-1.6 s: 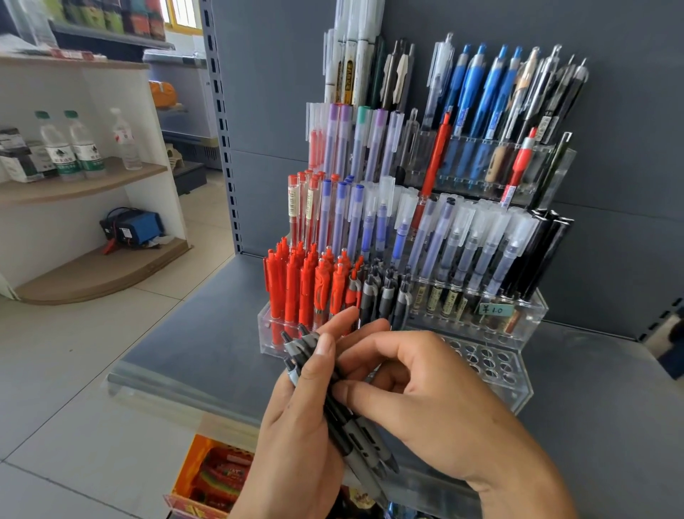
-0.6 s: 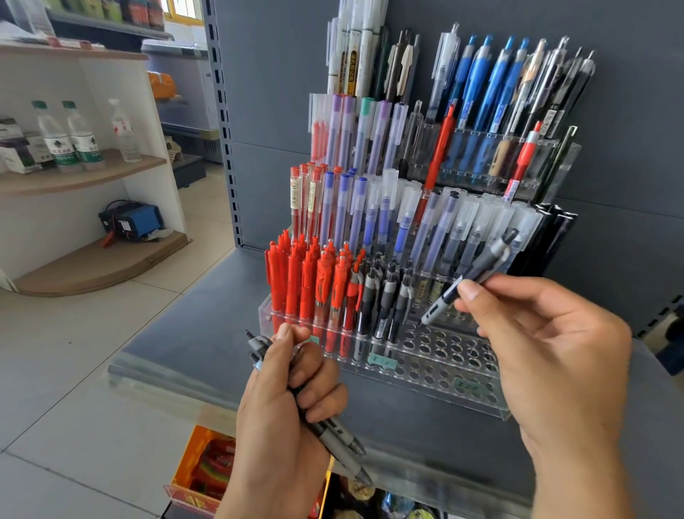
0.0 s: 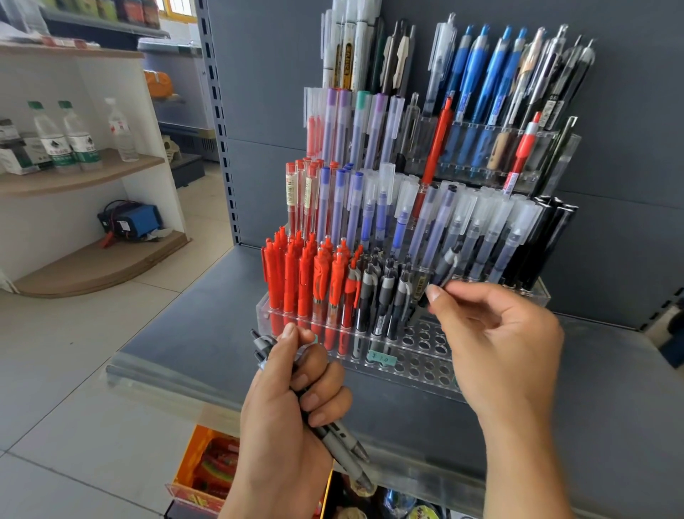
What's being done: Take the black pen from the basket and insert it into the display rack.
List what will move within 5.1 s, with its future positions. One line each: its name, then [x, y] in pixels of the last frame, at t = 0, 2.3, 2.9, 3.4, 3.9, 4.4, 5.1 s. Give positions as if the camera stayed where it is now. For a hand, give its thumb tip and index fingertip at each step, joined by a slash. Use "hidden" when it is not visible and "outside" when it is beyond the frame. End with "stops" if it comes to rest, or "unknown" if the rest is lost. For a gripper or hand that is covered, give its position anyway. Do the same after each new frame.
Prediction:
gray and black pen: [321, 412] [396, 360] [472, 277] [427, 289] [421, 300] [421, 300] hidden
gray and black pen: [317, 428] [360, 415] [351, 411] [353, 410] [362, 404] [357, 392] [467, 282]
left hand: [296, 324]/[313, 343] [374, 348]/[399, 337] [327, 331]/[368, 364] [329, 330]/[369, 366] [341, 327]/[370, 363] [372, 342]/[385, 367] [359, 345]/[380, 338]
right hand: [432, 288]/[443, 288] [387, 359]/[388, 349] [465, 285]/[479, 274] [423, 298]/[432, 275] [412, 320]/[424, 327] [370, 407]/[375, 385] [452, 306]/[465, 292]

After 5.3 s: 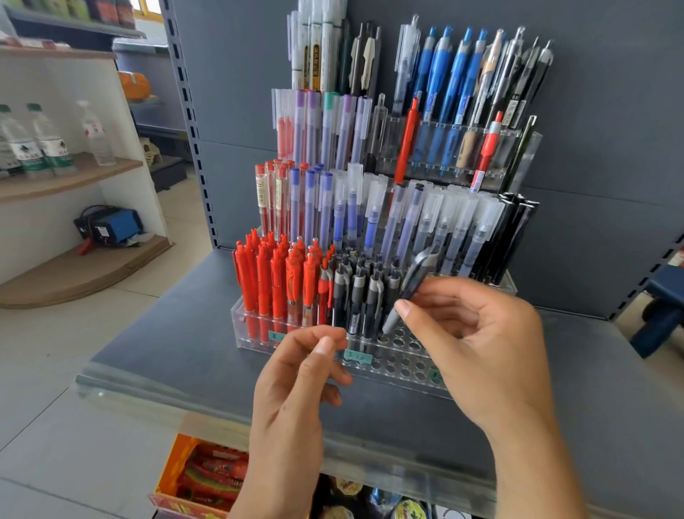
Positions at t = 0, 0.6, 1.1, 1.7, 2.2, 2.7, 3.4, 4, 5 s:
gray and black pen: [407, 291] [387, 305] [387, 305] hidden hidden hidden hidden hidden hidden
left hand: [328, 347]/[350, 337] [328, 346]/[351, 345] [298, 441]/[318, 434] outside outside outside outside outside outside
right hand: [400, 306]/[407, 296] [376, 332]/[390, 332] [362, 395]/[363, 376] outside outside outside outside outside outside

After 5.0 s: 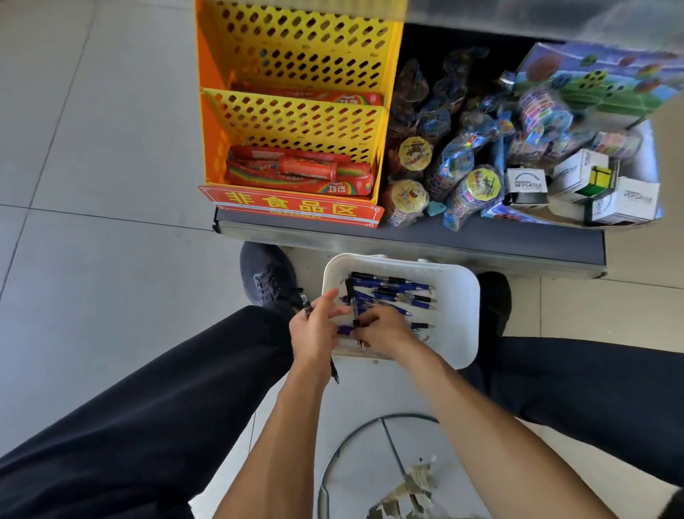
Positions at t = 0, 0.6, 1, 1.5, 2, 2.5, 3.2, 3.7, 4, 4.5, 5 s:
bunch of black pens: [318, 336] [337, 328] [332, 323] [320, 317] [327, 328] [327, 332] [337, 336] [334, 339] [334, 338] [335, 333] [340, 332]
black click pen: [355, 310] [350, 335] hidden hidden hidden hidden hidden hidden hidden hidden hidden
black click pen: hidden hidden hidden hidden hidden hidden hidden hidden [387, 330] [373, 304] hidden
left hand: [333, 297]/[339, 297] [356, 277]/[355, 302] [355, 288]/[352, 295] [320, 280]/[337, 300] [337, 290]/[333, 322] [342, 293]/[355, 304] [346, 292]/[358, 313] [356, 301]/[356, 321] [356, 302]/[353, 320] [370, 300]/[361, 309] [350, 294]/[350, 307]
right hand: [351, 333]/[350, 328] [354, 354]/[353, 343] [346, 347]/[337, 340] [414, 307]/[412, 309] [412, 335]/[409, 327] [401, 332]/[401, 333] [388, 313]/[386, 315] [399, 342]/[396, 337] [396, 343]/[394, 341] [379, 333]/[379, 325] [376, 313]/[375, 318]

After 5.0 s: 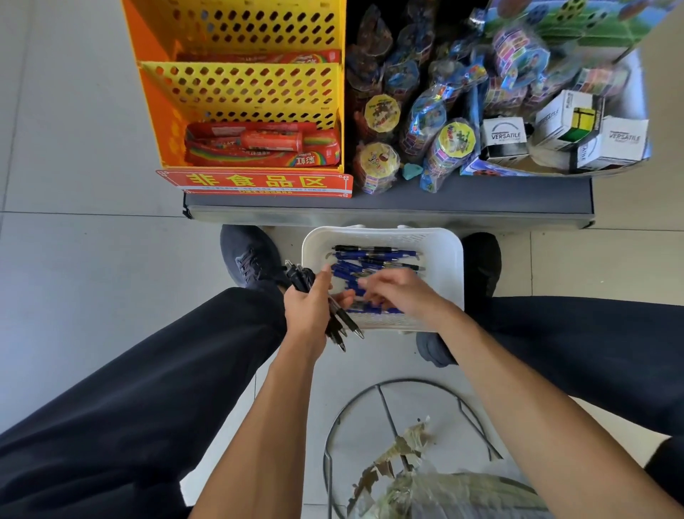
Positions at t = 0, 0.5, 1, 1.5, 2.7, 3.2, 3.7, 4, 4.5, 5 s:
bunch of black pens: [321, 306] [319, 306] [316, 305] [325, 304] [322, 301] [318, 304] [322, 299] [325, 296] [340, 270] [401, 225]
black click pen: hidden hidden [361, 248] [361, 248] [355, 262] [361, 268] hidden hidden hidden hidden
left hand: [328, 268]/[330, 280] [330, 269]/[333, 281] [343, 271]/[332, 284] [341, 274]/[341, 284] [338, 272]/[335, 277] [338, 282]/[340, 282] [334, 270]/[332, 272] [331, 269]/[322, 262] [351, 242]/[350, 246] [438, 170]/[440, 181]
right hand: [358, 284]/[359, 289] [401, 282]/[399, 280] [384, 305]/[386, 289] [345, 310]/[339, 303] [377, 282]/[369, 275] [375, 293]/[375, 280] [341, 309]/[341, 303] [360, 278]/[359, 282] [398, 239]/[393, 239] [448, 143]/[425, 150]

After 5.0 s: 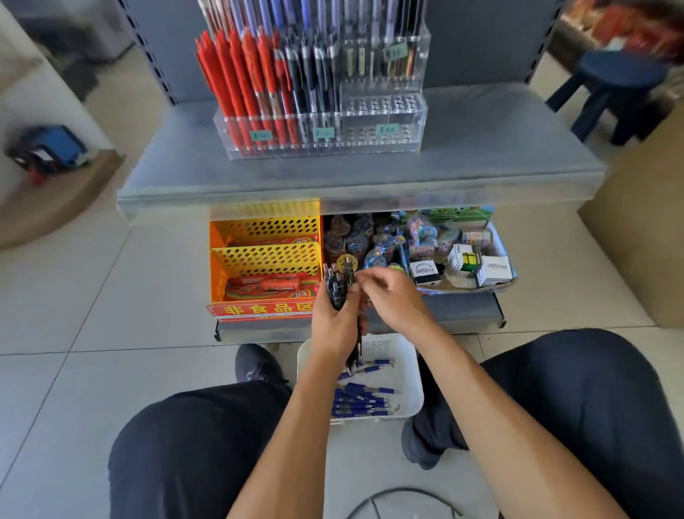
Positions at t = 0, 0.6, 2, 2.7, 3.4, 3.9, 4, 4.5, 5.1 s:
bunch of black pens: [343, 312] [350, 235] [335, 132] [320, 154] [317, 156] [310, 159] [310, 159] [306, 154] [330, 156]
black click pen: hidden [365, 210] [350, 107] [388, 26] [367, 39] [346, 54] [345, 59] [342, 52] [342, 52]
left hand: [354, 284]/[355, 289] [366, 202]/[369, 217] [355, 105]/[364, 105] [334, 115]/[335, 142] [329, 114]/[333, 147] [321, 122]/[328, 153] [321, 121]/[327, 151] [321, 106]/[332, 132] [358, 120]/[371, 120]
right hand: [359, 273]/[351, 277] [374, 192]/[369, 195] [359, 90]/[353, 88] [409, 6]/outside [379, 22]/outside [348, 46]/[355, 16] [346, 53]/[352, 19] [339, 61]/[340, 71] [352, 92]/[349, 104]

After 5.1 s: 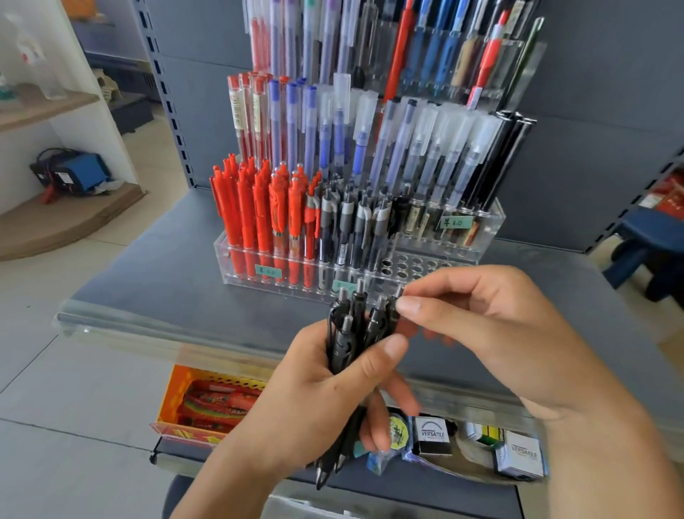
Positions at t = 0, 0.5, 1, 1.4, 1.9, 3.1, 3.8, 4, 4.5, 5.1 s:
bunch of black pens: [347, 375] [349, 379] [340, 370] [325, 360] [308, 358] [289, 361] [337, 377] [334, 368] [316, 365] [308, 363]
black click pen: [376, 348] [386, 343] [415, 293] [429, 255] [458, 204] [395, 226] stops
black click pen: hidden hidden hidden hidden [323, 336] [308, 341] [388, 328] [382, 314] [460, 212] [426, 218]
left hand: [401, 341]/[418, 326] [398, 327]/[400, 343] [390, 315]/[381, 355] [376, 307]/[378, 339] [346, 311]/[358, 325] [330, 316]/[344, 334] [389, 343]/[384, 379] [387, 329]/[385, 362] [356, 323]/[362, 343] [343, 322]/[348, 347]
right hand: [401, 305]/[392, 306] [396, 294]/[399, 302] [426, 279]/[411, 261] [453, 252]/[438, 224] [463, 205]/[486, 181] [385, 241]/[408, 236] [428, 282]/[410, 281] [418, 304]/[406, 264] [488, 204]/[503, 164] [448, 203]/[475, 164]

